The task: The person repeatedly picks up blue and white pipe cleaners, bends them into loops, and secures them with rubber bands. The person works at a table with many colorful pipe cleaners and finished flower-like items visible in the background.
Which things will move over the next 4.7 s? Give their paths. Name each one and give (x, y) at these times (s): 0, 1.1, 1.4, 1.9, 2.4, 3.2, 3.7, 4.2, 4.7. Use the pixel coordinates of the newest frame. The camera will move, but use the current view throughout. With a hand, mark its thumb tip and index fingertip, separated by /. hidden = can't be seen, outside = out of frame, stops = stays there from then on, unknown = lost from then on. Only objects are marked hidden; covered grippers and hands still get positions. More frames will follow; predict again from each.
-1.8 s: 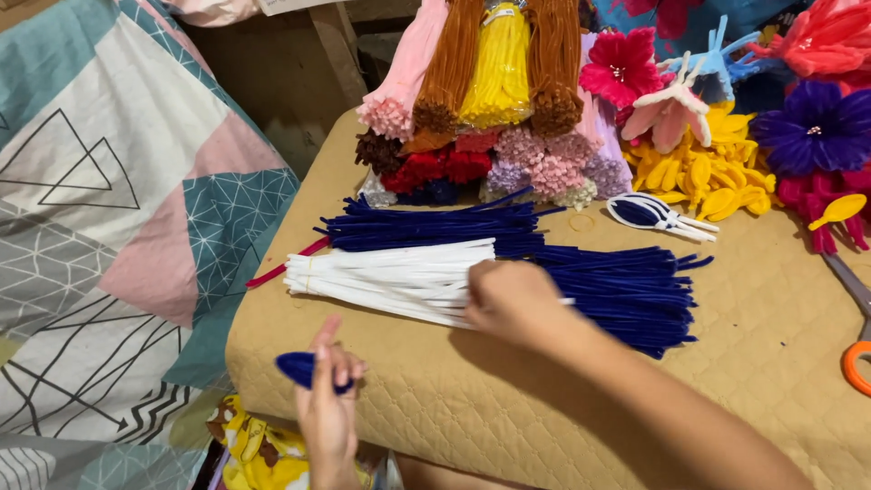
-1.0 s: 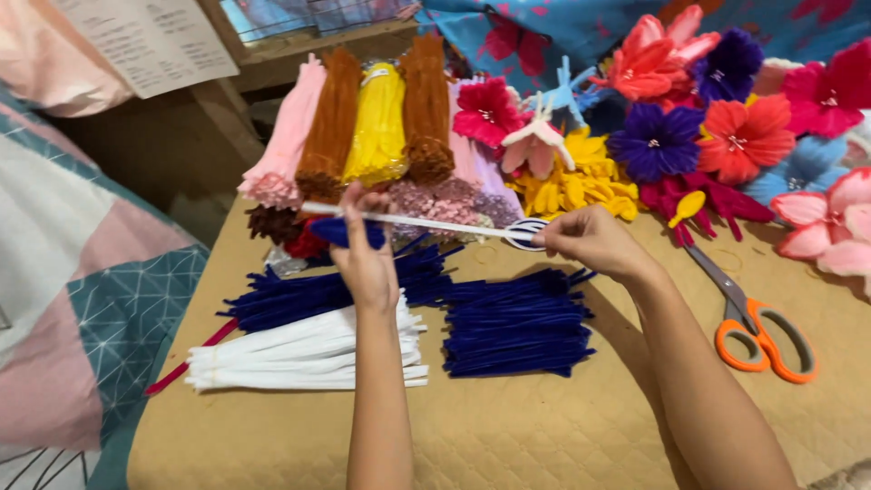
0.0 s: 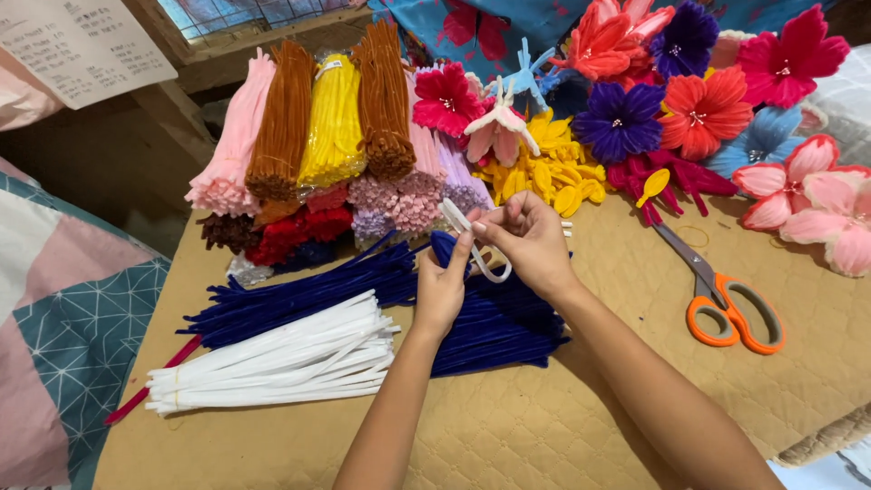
blue pipe cleaner petal: (444, 248) (360, 249) (358, 250) (404, 242) (452, 255) (455, 272) (440, 268) (455, 285) (458, 288)
white pipe cleaner: (476, 245) (400, 235) (399, 235) (430, 235) (476, 201) (501, 286) (536, 321) (504, 314) (500, 341)
left hand: (476, 223)/(482, 230) (372, 222)/(380, 206) (372, 223)/(380, 207) (429, 224)/(444, 211) (481, 247)/(489, 244) (488, 272)/(502, 274) (470, 267)/(483, 274) (485, 290)/(495, 305) (489, 291)/(497, 307)
right hand: (471, 223)/(502, 213) (444, 262)/(448, 237) (447, 256)/(451, 246) (453, 272)/(449, 258) (471, 238)/(472, 232) (486, 223)/(484, 233) (473, 293)/(477, 304) (463, 275)/(457, 241) (468, 276)/(469, 270)

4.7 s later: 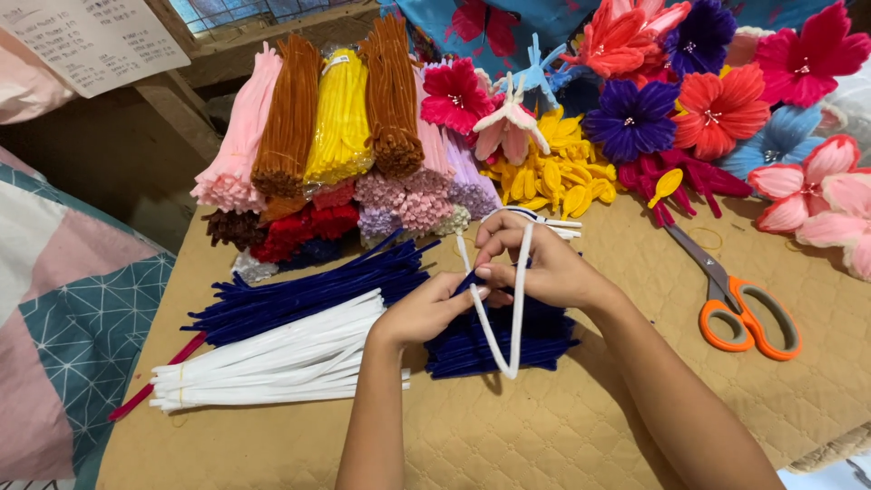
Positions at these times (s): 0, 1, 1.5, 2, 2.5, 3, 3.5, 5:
blue pipe cleaner petal: (467, 286) (455, 303) (451, 325) (454, 348) (448, 357) (446, 369) (449, 377) (462, 359)
white pipe cleaner: (509, 340) (482, 276) (489, 316) (556, 293) (568, 304) (530, 298) (503, 348) (503, 331)
left hand: (498, 289)/(506, 306) (464, 309)/(474, 323) (463, 327)/(458, 341) (462, 352)/(456, 367) (467, 345)/(469, 334) (462, 347)/(457, 351) (464, 356)/(464, 358) (481, 345)/(477, 345)
right hand: (477, 274)/(478, 268) (550, 195)/(549, 184) (462, 327)/(461, 315) (469, 345)/(475, 341) (477, 333)/(483, 330) (496, 325)/(489, 321) (500, 397)/(489, 374) (502, 341)/(486, 331)

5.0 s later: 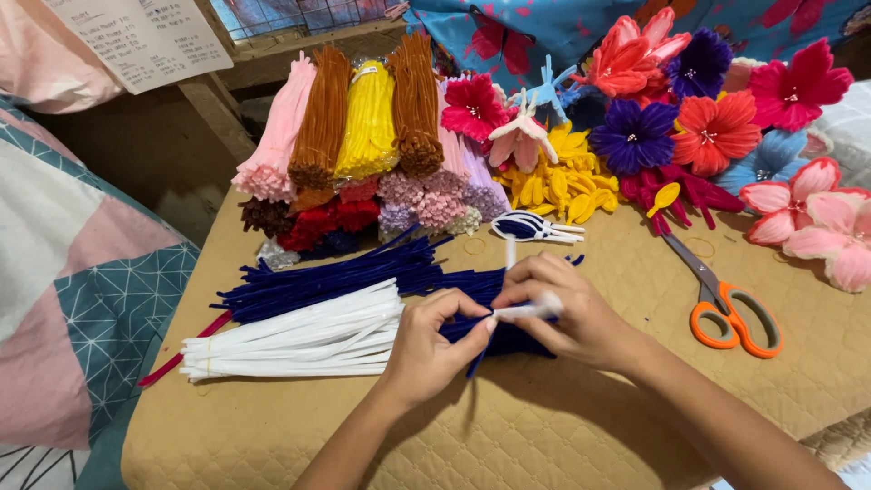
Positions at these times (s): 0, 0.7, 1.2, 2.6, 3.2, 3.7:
blue pipe cleaner petal: (474, 332) (499, 294) hidden (485, 320) (501, 363) (501, 358)
white pipe cleaner: (512, 308) (488, 265) (494, 285) (487, 310) (500, 337) (498, 332)
left hand: (491, 320)/(487, 321) (480, 281)/(461, 261) (496, 297)/(486, 288) (506, 321)/(519, 320) (528, 367)/(559, 369) (527, 373)/(549, 347)
right hand: (511, 315)/(496, 307) (496, 271)/(501, 271) (499, 275)/(507, 277) (497, 308)/(476, 279) (502, 340)/(464, 309) (485, 331)/(478, 319)

